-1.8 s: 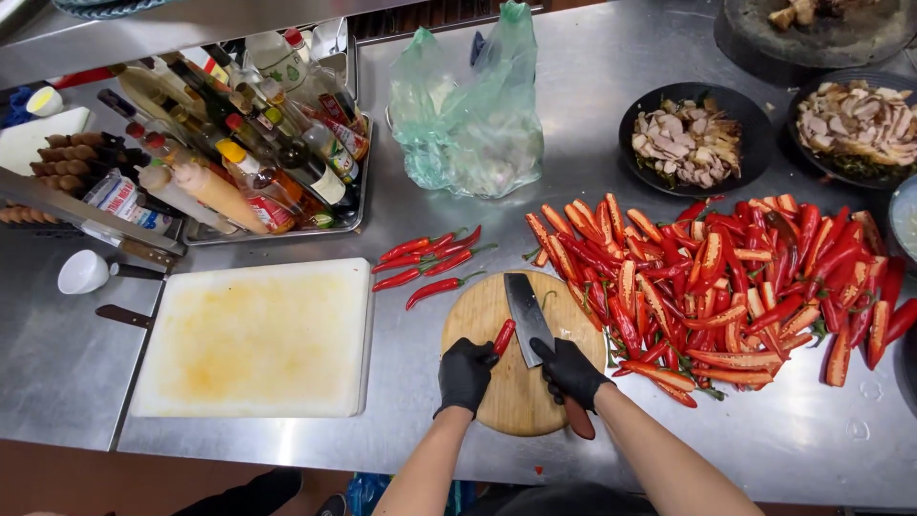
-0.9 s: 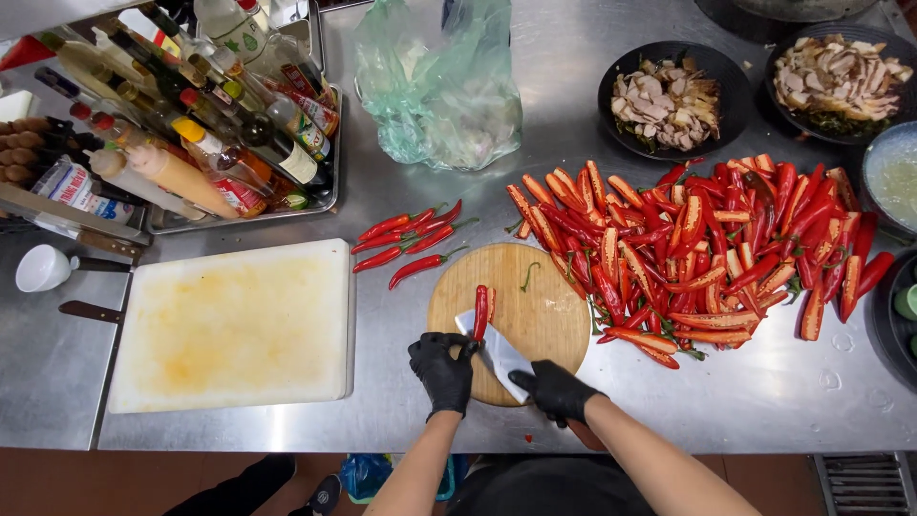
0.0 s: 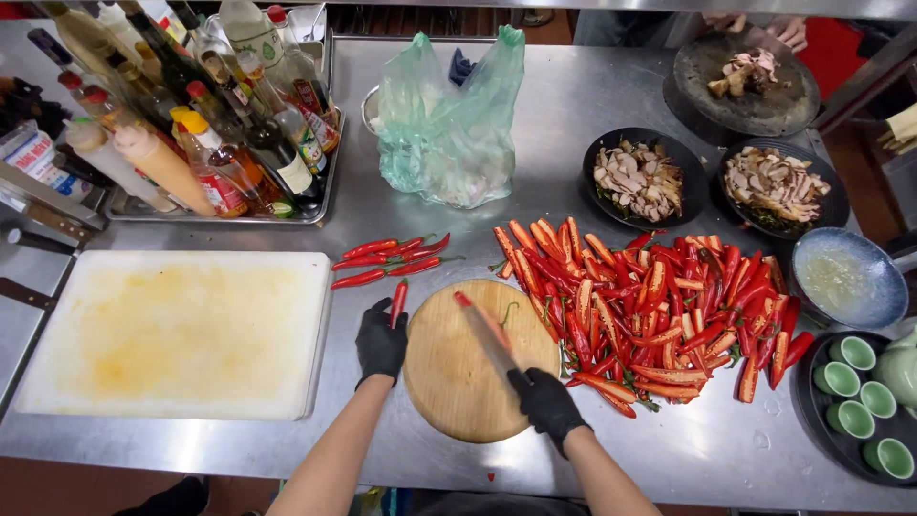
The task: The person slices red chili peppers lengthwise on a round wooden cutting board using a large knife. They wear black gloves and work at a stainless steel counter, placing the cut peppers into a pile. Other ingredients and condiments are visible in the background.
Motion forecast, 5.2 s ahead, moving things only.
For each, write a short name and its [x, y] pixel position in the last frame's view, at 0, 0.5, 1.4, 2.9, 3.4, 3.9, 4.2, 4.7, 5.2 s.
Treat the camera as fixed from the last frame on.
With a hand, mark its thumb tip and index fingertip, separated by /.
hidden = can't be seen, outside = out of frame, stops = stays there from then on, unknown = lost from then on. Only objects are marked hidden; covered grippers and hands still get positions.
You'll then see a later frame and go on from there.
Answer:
large knife with wooden handle: [499, 355] [497, 333] [510, 340] [485, 374] [536, 425] [478, 362] [568, 335] [494, 337] [516, 341]
red chili pepper: [398, 302] [478, 349] [476, 350] [466, 353] [466, 345] [472, 329] [525, 310] [525, 310] hidden
red chili pepper: [358, 278] [358, 278] [358, 278] [358, 278] [358, 278] [361, 281] [405, 308] [483, 346] [476, 352]
left hand: [403, 316]/[388, 301] [463, 357]/[467, 345] [464, 368]/[464, 348] [461, 373]/[456, 364] [454, 350]/[450, 336] [365, 288]/[362, 279] [402, 317]/[408, 297] [476, 350]/[475, 349] [465, 355]/[465, 337]
right hand: [511, 371]/[516, 392] [515, 375]/[522, 350] [510, 352]/[516, 362] [483, 393]/[501, 392] [558, 444]/[574, 466] [501, 383]/[508, 392] [576, 365]/[580, 382] [511, 384]/[518, 358] [515, 358]/[519, 364]

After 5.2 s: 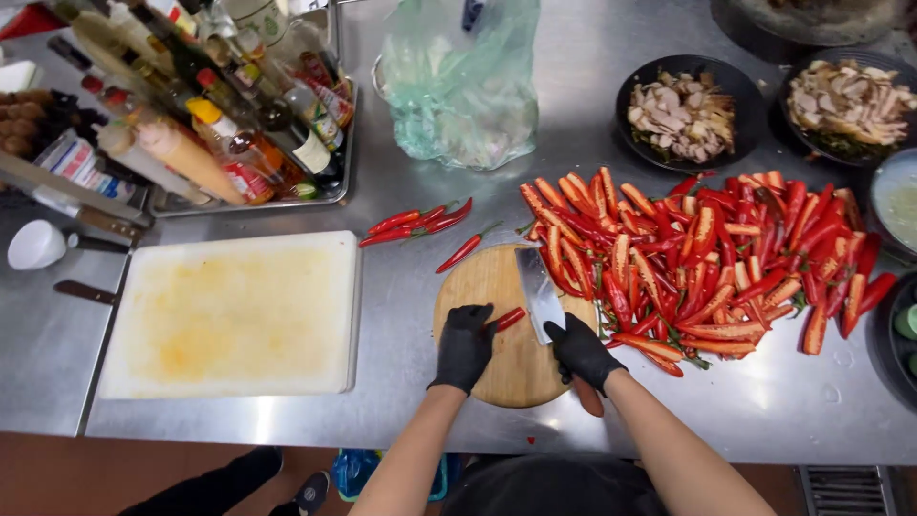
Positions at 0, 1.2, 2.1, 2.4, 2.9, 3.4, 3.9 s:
large knife with wooden handle: [546, 307] [519, 348] [511, 336] [585, 292] [528, 302] [516, 307] [535, 313]
red chili pepper: [506, 320] [505, 312] [541, 310] hidden hidden hidden hidden
red chili pepper: [460, 254] [460, 254] [464, 257] [507, 313] [519, 316] [512, 311] [515, 322]
left hand: [494, 323]/[493, 306] [494, 330]/[493, 325] [462, 266]/[458, 264] [500, 319]/[500, 305] [504, 324]/[504, 317] [503, 327]/[505, 315] [499, 335]/[498, 320]
right hand: [545, 324]/[551, 330] [517, 363]/[533, 362] [536, 361]/[545, 363] [604, 321]/[610, 325] [545, 341]/[551, 325] [542, 364]/[545, 323] [534, 322]/[540, 339]

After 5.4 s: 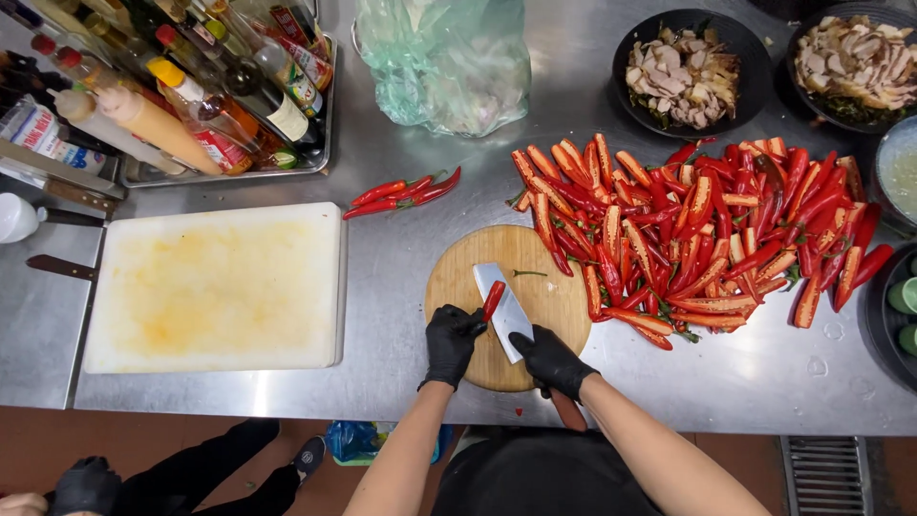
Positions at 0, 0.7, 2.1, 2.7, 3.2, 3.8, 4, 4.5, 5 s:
large knife with wooden handle: [509, 321] [521, 344] [521, 287] [510, 287] [526, 291] [501, 324] [501, 317] [514, 349] [470, 316]
red chili pepper: [493, 300] [545, 274] stops
red chili pepper: [438, 189] [438, 189] [487, 299] [491, 302] [492, 300] [488, 301] [484, 296] [488, 283] [486, 269]
left hand: [485, 323]/[481, 312] [422, 250]/[418, 241] [471, 308]/[473, 296] [475, 316]/[475, 303] [480, 313]/[476, 308] [480, 315]/[469, 319] [481, 328]/[470, 311] [464, 309]/[473, 293] [385, 196]/[387, 183]
right hand: [510, 334]/[516, 343] [539, 368]/[555, 387] [541, 324]/[550, 328] [530, 334]/[542, 304] [524, 300]/[533, 316] [508, 335]/[515, 345] [507, 326]/[512, 340] [523, 362]/[526, 374] [496, 338]/[498, 352]

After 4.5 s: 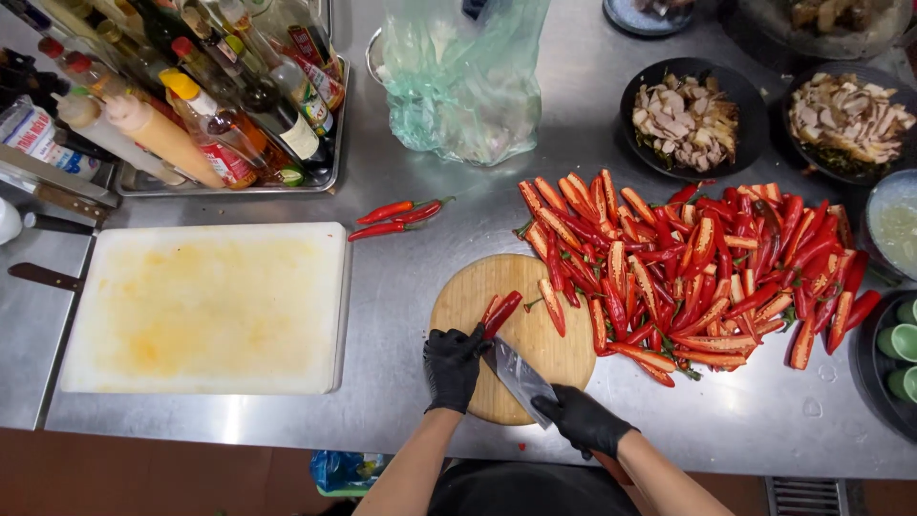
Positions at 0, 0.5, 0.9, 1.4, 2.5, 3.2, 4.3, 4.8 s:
large knife with wooden handle: [524, 383] [481, 348] [555, 326] [612, 287] [532, 311] [547, 322] [550, 408] [529, 333]
red chili pepper: [499, 314] [500, 301] [552, 292] hidden hidden hidden hidden hidden
red chili pepper: [385, 211] [385, 211] [396, 216] [485, 292] [515, 317] [505, 322] [502, 322] [509, 289]
red chili pepper: [377, 229] [377, 229] [377, 229] [377, 229] [377, 229] [377, 229] [377, 229] [434, 290]
left hand: [472, 339]/[482, 323] [396, 221]/[398, 208] [386, 225]/[382, 214] [490, 305]/[483, 286] [504, 329]/[503, 312] [495, 341]/[496, 321] [456, 299]/[453, 283] [440, 303]/[432, 288]
right hand: [534, 397]/[535, 409] [508, 371]/[511, 386] [575, 351]/[582, 343] [628, 321]/[637, 325] [548, 358]/[561, 332] [546, 332]/[557, 349] [566, 425]/[570, 439] [557, 374]/[556, 371]

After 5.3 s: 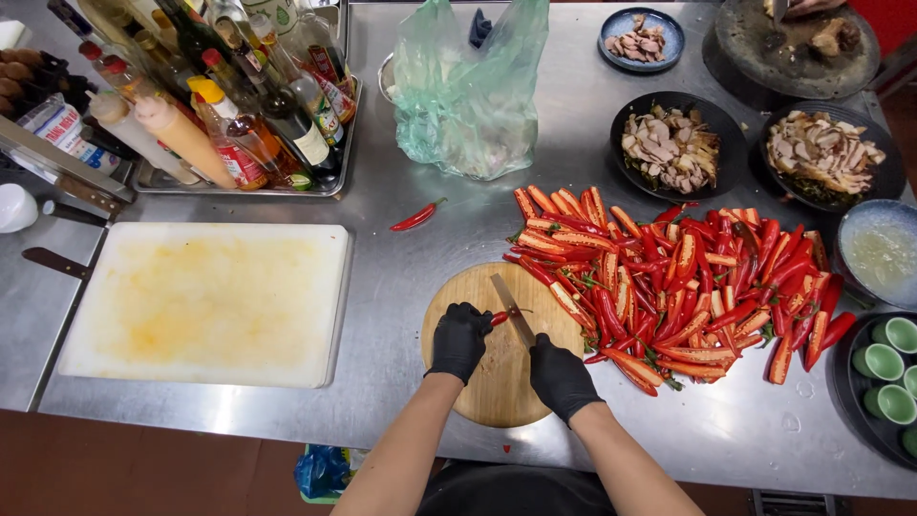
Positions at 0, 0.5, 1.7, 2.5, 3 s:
large knife with wooden handle: [514, 314] [510, 316] [523, 322] [521, 406] [476, 388]
red chili pepper: [497, 318] [501, 318] [490, 336] [496, 327] [491, 334]
left hand: [486, 326]/[489, 319] [487, 323]/[488, 319] [484, 354]/[478, 337] [481, 349]/[487, 325] [411, 272]/[405, 255]
right hand: [531, 358]/[540, 336] [523, 365]/[538, 340] [519, 333]/[526, 349] [530, 426]/[533, 435] [509, 413]/[516, 415]

